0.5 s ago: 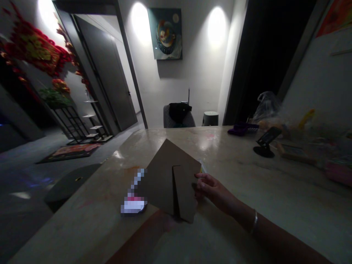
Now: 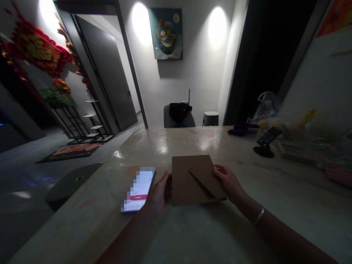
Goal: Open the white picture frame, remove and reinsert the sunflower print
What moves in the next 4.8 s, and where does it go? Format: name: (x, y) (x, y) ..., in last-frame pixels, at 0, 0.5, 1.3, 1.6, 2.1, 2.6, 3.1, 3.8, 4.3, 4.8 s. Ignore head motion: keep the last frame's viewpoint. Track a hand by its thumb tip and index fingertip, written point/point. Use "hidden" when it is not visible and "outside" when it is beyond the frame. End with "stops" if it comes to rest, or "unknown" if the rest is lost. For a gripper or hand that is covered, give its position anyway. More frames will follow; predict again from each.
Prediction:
right hand: (213, 169)/(213, 167) (211, 175)/(208, 167) (210, 173)/(208, 166) (211, 173)/(209, 166) (210, 175)/(207, 168) (212, 176)/(206, 173) (213, 189)/(205, 176) (211, 181)/(204, 176) (214, 188)/(206, 171) (214, 170)/(208, 166)

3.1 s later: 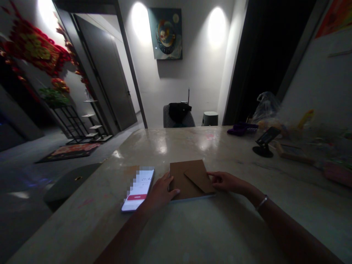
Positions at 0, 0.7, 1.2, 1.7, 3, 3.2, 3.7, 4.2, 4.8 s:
white picture frame: (191, 181) (193, 181) (193, 181) (192, 180) (200, 186) (199, 185) (198, 181) (197, 169) (191, 175)
brown backing board with stand: (191, 179) (192, 178) (193, 181) (192, 179) (200, 185) (199, 185) (198, 180) hidden hidden
sunflower print: hidden hidden hidden hidden hidden hidden hidden (196, 169) (191, 175)
left hand: (178, 190)/(174, 177) (178, 183)/(175, 170) (180, 184)/(176, 169) (172, 177)/(169, 167) (174, 188)/(183, 173) (176, 185)/(183, 179) (173, 176)/(175, 175) (177, 176)/(178, 170) (178, 183)/(175, 170)
right hand: (212, 186)/(204, 174) (211, 178)/(203, 174) (214, 185)/(206, 168) (213, 168)/(208, 163) (218, 174)/(210, 159) (214, 176)/(207, 167) (208, 182)/(202, 171) (204, 179)/(200, 180) (207, 174)/(205, 181)

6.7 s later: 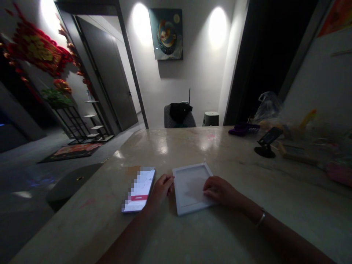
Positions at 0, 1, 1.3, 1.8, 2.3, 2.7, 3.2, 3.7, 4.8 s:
white picture frame: (195, 188) (204, 166) (203, 173) (198, 174) (194, 174) (196, 178) (191, 188) (192, 191) (194, 190)
brown backing board with stand: hidden (202, 166) (202, 168) (198, 171) (194, 173) (196, 177) (191, 187) stops
left hand: (175, 179)/(174, 182) (175, 176)/(176, 176) (179, 177)/(185, 179) (180, 179)/(184, 181) (185, 188)/(183, 187) (183, 187)/(180, 189) (173, 173)/(178, 173) (171, 172)/(170, 169) (177, 187)/(172, 165)
right hand: (204, 193)/(205, 192) (211, 181)/(207, 176) (209, 180)/(205, 183) (205, 189)/(203, 208) (209, 177)/(207, 178) (208, 184)/(204, 175) (208, 190)/(201, 183) (206, 194)/(201, 185) (206, 188)/(203, 181)

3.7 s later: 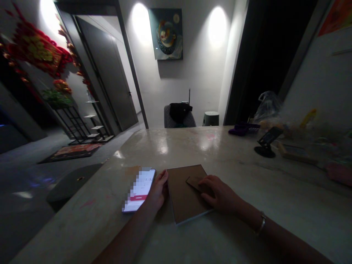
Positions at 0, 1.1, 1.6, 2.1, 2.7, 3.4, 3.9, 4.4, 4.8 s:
white picture frame: (191, 193) (192, 192) (192, 196) (193, 193) (195, 189) (197, 189) (197, 189) (197, 189) (192, 187)
brown backing board with stand: (191, 191) (192, 190) (192, 194) (192, 190) (194, 187) (191, 186) (207, 164) (233, 163) (232, 164)
left hand: (169, 174)/(169, 171) (175, 189)/(171, 166) (171, 179)/(170, 172) (174, 180)/(171, 171) (180, 197)/(187, 188) (182, 188)/(183, 180) (182, 196)/(182, 183) (179, 194)/(180, 183) (173, 189)/(173, 181)
right hand: (204, 197)/(199, 187) (205, 191)/(202, 183) (206, 193)/(201, 187) (206, 190)/(203, 184) (206, 188)/(204, 182) (204, 189)/(202, 182) (216, 170)/(211, 169) (232, 169)/(230, 164) unknown

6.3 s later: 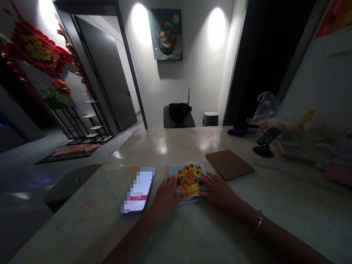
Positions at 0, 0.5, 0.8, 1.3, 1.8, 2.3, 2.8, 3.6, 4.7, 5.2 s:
sunflower print: (189, 180) (190, 179) (195, 176) (199, 161) (191, 178) (193, 175) (192, 181) (188, 183) (191, 185) (186, 185)
left hand: (183, 190)/(177, 179) (184, 188)/(180, 178) (180, 188)/(178, 177) (178, 187)/(179, 180) (177, 177)/(178, 180) (173, 179)/(172, 172) unknown
right hand: (201, 196)/(199, 179) (205, 187)/(199, 177) (212, 176)/(207, 171) (210, 175)/(208, 172) (206, 175)/(202, 173) (213, 171)/(213, 168) (211, 175)/(210, 169) (209, 181)/(208, 183) (211, 184)/(203, 178) (233, 165)/(238, 159)

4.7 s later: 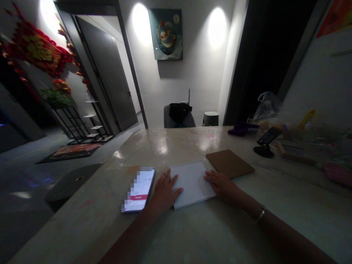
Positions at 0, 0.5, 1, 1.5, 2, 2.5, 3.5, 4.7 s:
brown backing board with stand: (229, 164) (227, 164) (223, 163) (220, 161) (212, 156) (197, 175) (195, 179) (191, 182)
right hand: (211, 184)/(204, 177) (233, 164)/(238, 158) unknown

